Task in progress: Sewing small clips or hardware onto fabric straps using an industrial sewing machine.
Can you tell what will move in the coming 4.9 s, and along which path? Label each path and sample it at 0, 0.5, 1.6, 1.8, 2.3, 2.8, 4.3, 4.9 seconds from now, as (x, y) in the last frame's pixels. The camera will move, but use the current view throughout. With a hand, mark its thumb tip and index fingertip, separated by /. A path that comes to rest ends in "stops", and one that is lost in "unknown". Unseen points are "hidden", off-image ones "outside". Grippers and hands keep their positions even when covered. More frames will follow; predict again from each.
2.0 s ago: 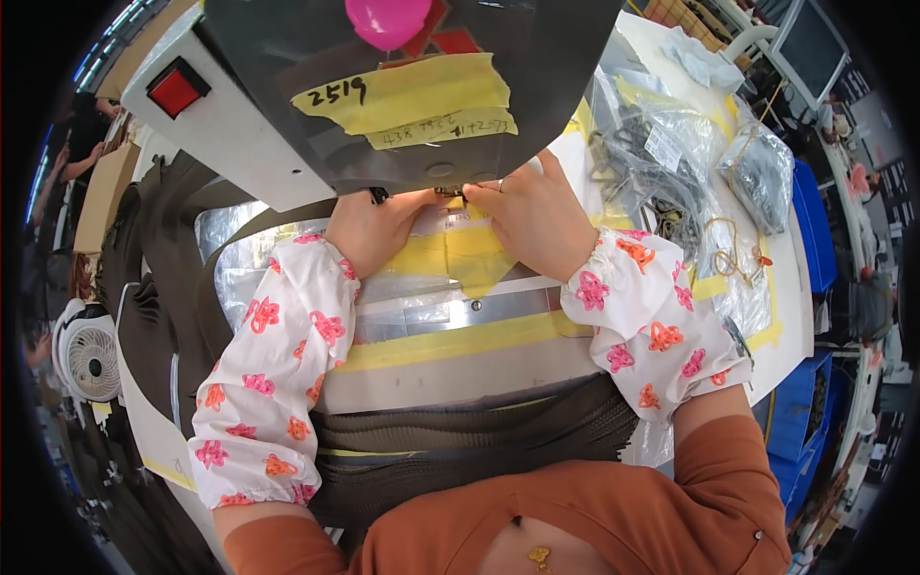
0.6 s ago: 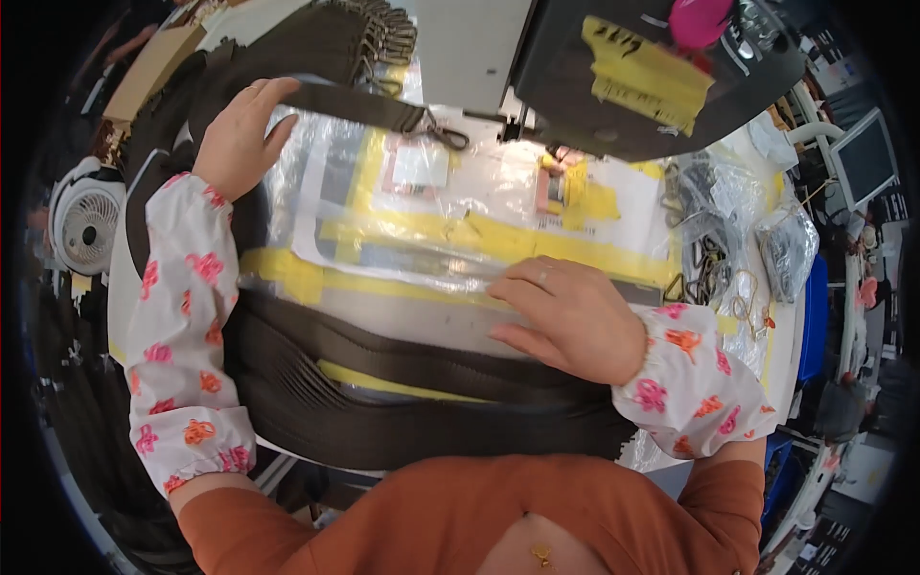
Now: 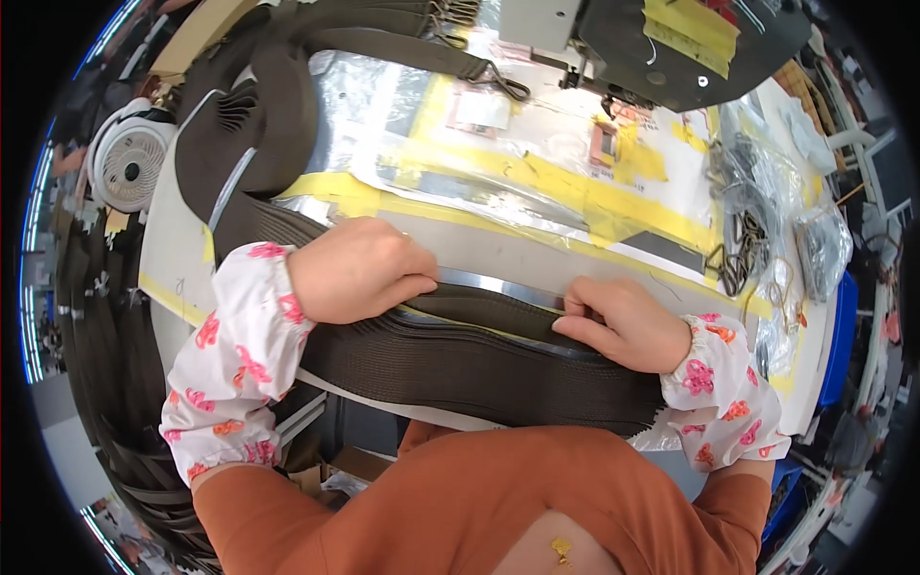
dark olive webbing strap: (482, 306) (531, 201) (433, 132) (416, 128) (401, 126) (422, 110) (385, 134) (386, 135)
metal snap hook: hidden hidden (722, 183) (730, 192) (601, 157) hidden hidden (610, 224)
left hand: (423, 286)/(415, 282) (525, 168)/(543, 141) (595, 211)/(575, 207) (586, 183)/(569, 184) (583, 161)/(573, 158) (611, 183)/(601, 159) (603, 168)/(582, 168) (593, 171)/(582, 177)
right hand: (559, 331)/(582, 317) (579, 234)/(578, 243) (728, 209)/(724, 187) (732, 215)/(726, 193) (599, 166)/(607, 162) (611, 162)/(595, 177) (616, 164)/(611, 180) (610, 165)/(604, 177)

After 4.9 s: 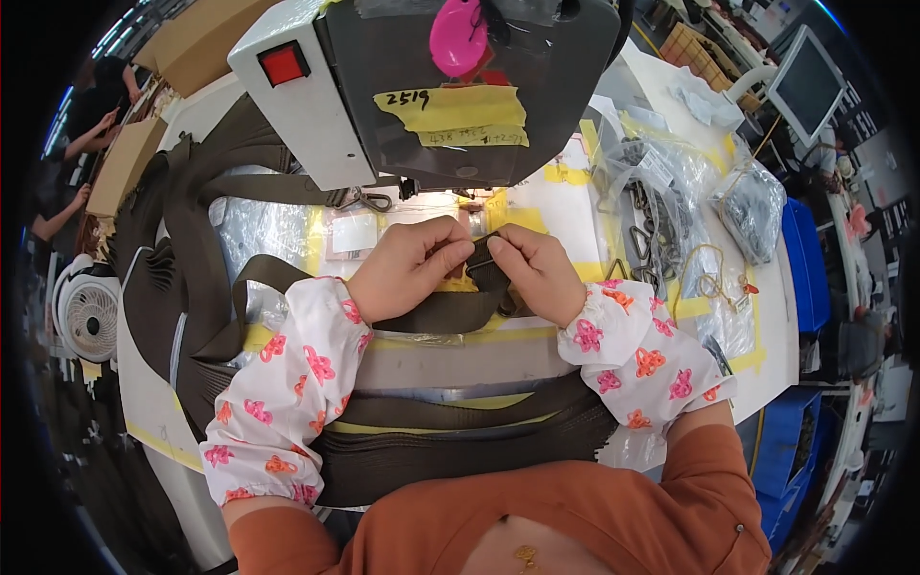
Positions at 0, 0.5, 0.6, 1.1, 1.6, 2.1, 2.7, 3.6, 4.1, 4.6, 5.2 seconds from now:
dark olive webbing strap: (287, 277) (395, 242) (400, 259) (381, 216) (397, 223) (402, 200) (359, 242) (320, 205) (320, 196) (320, 214) (327, 210)
metal snap hook: (506, 299) (531, 288) (534, 295) (520, 221) (506, 210) (499, 204) hidden hidden hidden hidden (488, 204)
left hand: (471, 259)/(464, 266) (458, 251)/(473, 225) (457, 267)/(471, 238) (440, 240)/(455, 210) (458, 244)/(470, 227) (455, 231)/(462, 217) (468, 254)/(478, 228) (438, 250)/(460, 231) (438, 247)/(471, 221) (466, 248)/(483, 232) (451, 236)/(468, 221)
right hand: (488, 244)/(490, 253) (500, 220)/(481, 240) (495, 230)/(476, 252) (484, 232)/(492, 198) (482, 230)/(488, 195) (479, 228)/(488, 200) (501, 241)/(497, 207) (499, 252)/(483, 223) (506, 241)/(490, 215) (508, 250)/(500, 235) (511, 243)/(497, 223)

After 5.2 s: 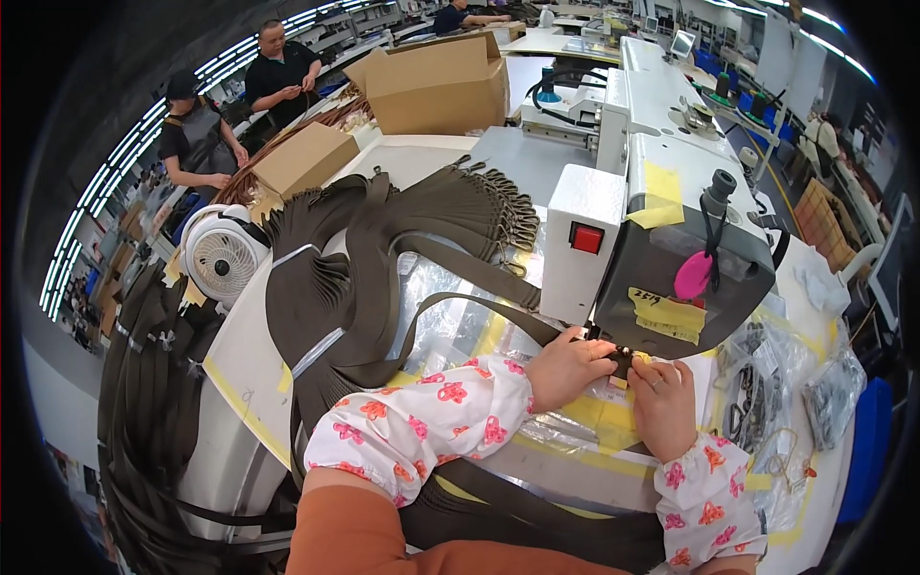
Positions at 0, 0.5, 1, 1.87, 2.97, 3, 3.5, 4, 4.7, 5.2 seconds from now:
dark olive webbing strap: (503, 310) (501, 294) (503, 299) (507, 311) (534, 307) (533, 310) (542, 300) (463, 265) (477, 266) (477, 266)
dark olive webbing strap: (525, 497) (525, 497) (525, 497) (525, 497) (525, 497) (525, 497) (525, 497) (525, 497) (523, 425) (510, 357)
metal snap hook: (632, 355) (629, 354) hidden hidden (626, 353) (626, 353) (593, 336) (555, 317) stops
left hand: (594, 372)/(611, 363) (598, 353)/(615, 347) (607, 359)/(623, 349) (595, 388)/(600, 382) (509, 300)/(499, 298) (495, 295)/(482, 297) (492, 270)/(480, 264) (408, 245)/(401, 238) (472, 388)/(452, 386) (595, 449)/(593, 438)
right hand: (639, 392)/(635, 373) (648, 378)/(639, 356) (646, 383)/(638, 362) (633, 398)/(631, 381) (642, 376)/(635, 357) (643, 376)/(637, 357) (621, 385)/(625, 377) (550, 445)/(558, 434) (612, 495)/(620, 493) (626, 470)/(631, 473)

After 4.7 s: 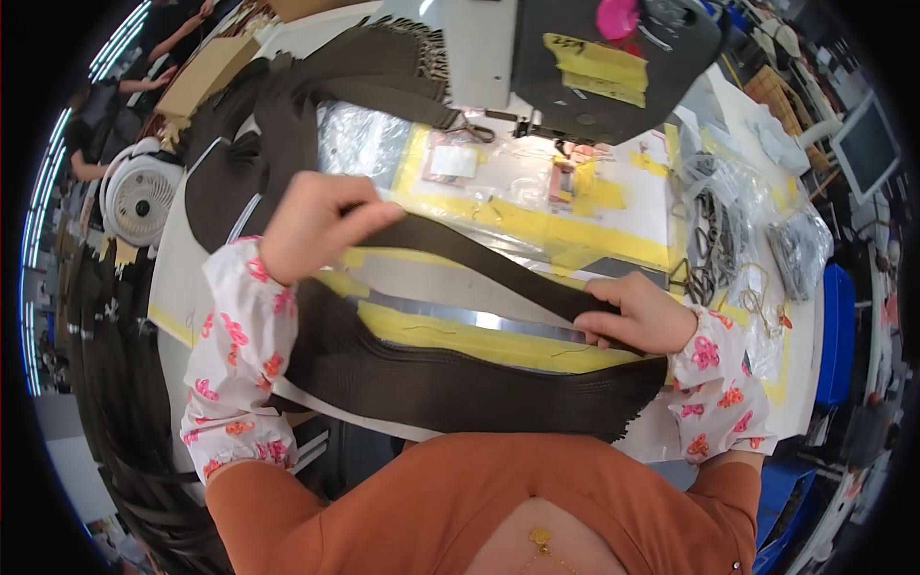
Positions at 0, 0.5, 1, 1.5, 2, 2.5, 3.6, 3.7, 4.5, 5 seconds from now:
dark olive webbing strap: (460, 249) (489, 164) (365, 167) (355, 166) (356, 152) (386, 157) (462, 148) (462, 149) (516, 148) (518, 152)
metal snap hook: hidden hidden hidden (576, 190) (565, 212) (585, 250) (537, 220) (539, 218) (600, 249) (601, 200)
left hand: (391, 211)/(370, 217) (548, 267)/(543, 257) (578, 239)/(552, 239) (557, 199)/(545, 195) (546, 212)/(534, 205) (554, 201)/(552, 185) (538, 202)/(530, 205) (537, 202)/(529, 205) (535, 212)/(548, 192) (534, 189)/(553, 169)
right hand: (580, 321)/(588, 320) (589, 289)/(596, 296) (692, 280)/(692, 271) (579, 202)/(571, 195) (551, 219)/(560, 207) (581, 199)/(562, 218) (557, 200)/(558, 211) (555, 200)/(556, 212) (582, 177)/(564, 193) (568, 192)/(580, 167)

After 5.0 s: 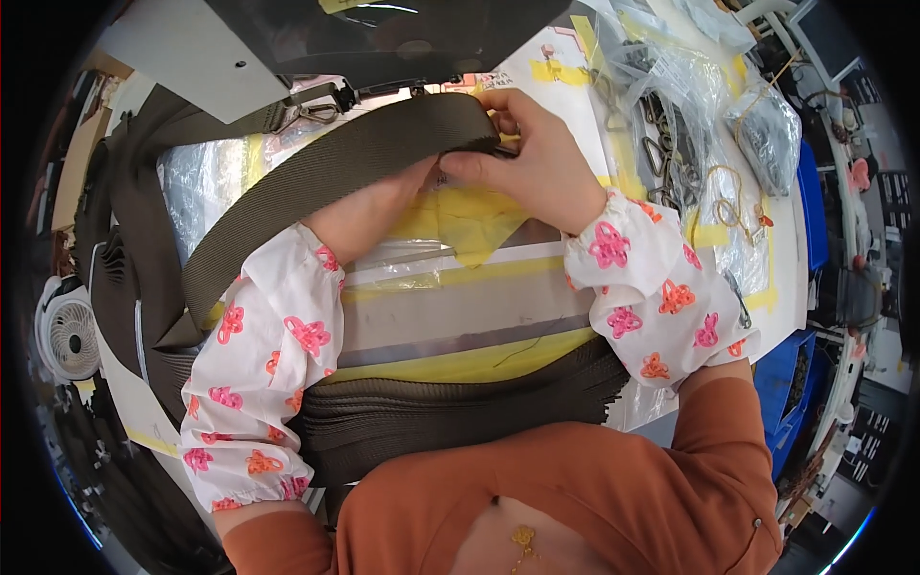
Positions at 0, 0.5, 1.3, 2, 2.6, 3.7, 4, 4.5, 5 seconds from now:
dark olive webbing strap: (323, 165) (335, 148) (323, 152) (299, 143) (291, 149) (258, 145) (253, 147) (257, 139) (244, 148)
metal snap hook: (505, 145) (497, 116) (488, 132) hidden hidden hidden hidden hidden hidden
left hand: (413, 158)/(427, 125) (422, 165)/(435, 133) (408, 175)/(426, 138) (418, 173)/(431, 144) (395, 183)/(424, 150) (393, 162)/(418, 139) (391, 161)/(416, 140) (385, 145)/(408, 125) (371, 135)/(401, 116)
right hand: (454, 153)/(464, 109) (465, 143)/(456, 103) (473, 143)/(473, 108) (476, 151)/(452, 119) (483, 163)/(458, 128) (475, 160)/(467, 148) (478, 153)/(468, 142) (482, 140)/(466, 115) (484, 133)/(466, 109)

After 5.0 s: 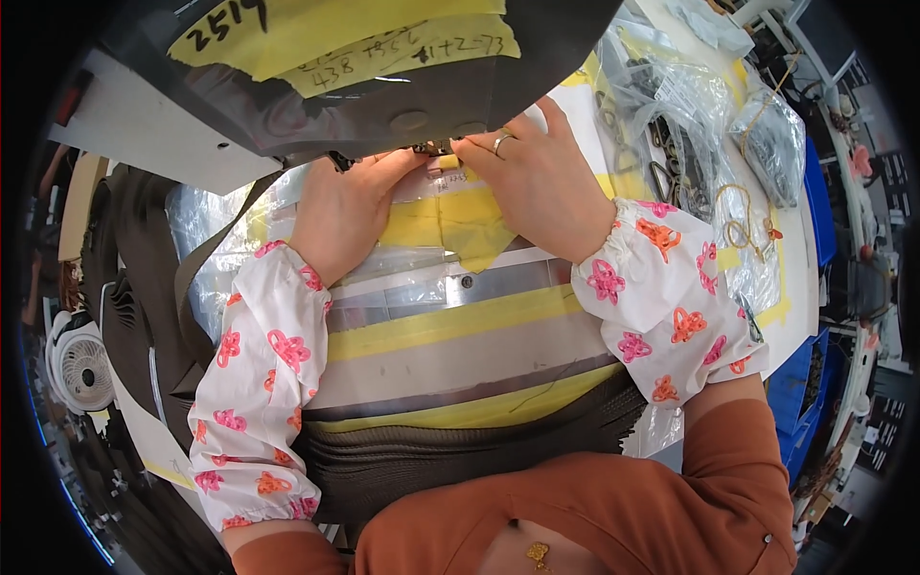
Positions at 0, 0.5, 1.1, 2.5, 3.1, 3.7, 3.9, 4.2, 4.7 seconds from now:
dark olive webbing strap: (252, 197) (251, 197) (250, 200) (292, 196) (282, 174) (193, 190) stops
dark olive webbing strap: hidden hidden hidden hidden (410, 412) (410, 412) (400, 406) (332, 301) (269, 265)
metal snap hook: hidden hidden hidden (476, 167) (382, 167) (287, 177) stops
left hand: (381, 176)/(410, 155) (415, 213)/(430, 194) (405, 210)/(420, 198) (219, 209)/(211, 212) (222, 159)/(209, 164) (224, 284)/(217, 274) (338, 428)/(333, 417) (192, 291)/(182, 300) (483, 296)/(458, 285)
right hand: (495, 171)/(475, 147) (489, 202)/(472, 176) (490, 203)/(473, 181) (507, 178)/(500, 166) (436, 204)/(423, 192) (438, 399)/(424, 374) (479, 421)/(477, 399) (492, 357)/(509, 349) (608, 195)/(609, 193)

